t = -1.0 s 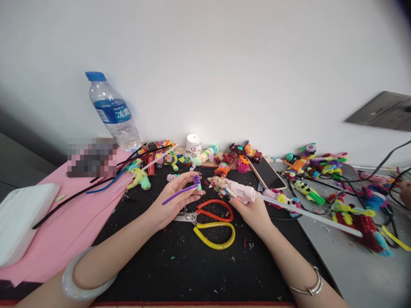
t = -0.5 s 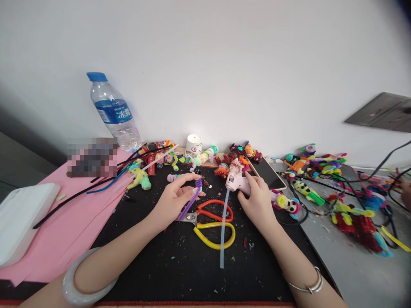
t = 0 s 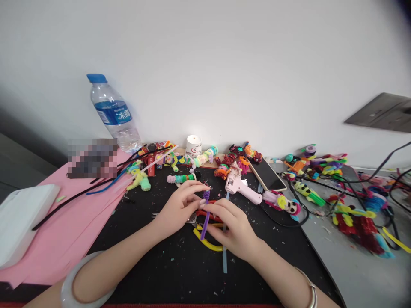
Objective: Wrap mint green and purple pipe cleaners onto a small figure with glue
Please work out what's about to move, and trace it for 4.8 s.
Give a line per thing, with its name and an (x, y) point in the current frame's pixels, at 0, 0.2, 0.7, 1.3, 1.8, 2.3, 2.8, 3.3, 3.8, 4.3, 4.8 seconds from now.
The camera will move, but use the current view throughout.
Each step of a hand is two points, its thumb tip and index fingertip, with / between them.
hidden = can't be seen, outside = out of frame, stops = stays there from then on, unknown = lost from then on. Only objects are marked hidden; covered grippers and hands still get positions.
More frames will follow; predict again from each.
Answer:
left hand: (204, 199)/(211, 191) (205, 202)/(214, 192) (205, 206)/(213, 194) (205, 202)/(208, 190) (210, 210)/(211, 194) (209, 210)/(214, 193) (211, 208)/(213, 192) (210, 210)/(210, 194) stops
right hand: (210, 222)/(203, 210) (217, 213)/(209, 211) (217, 213)/(206, 210) (223, 206)/(216, 205) (219, 207)/(217, 212) (219, 211)/(213, 216) (222, 206)/(218, 212) (219, 210)/(217, 216) stops

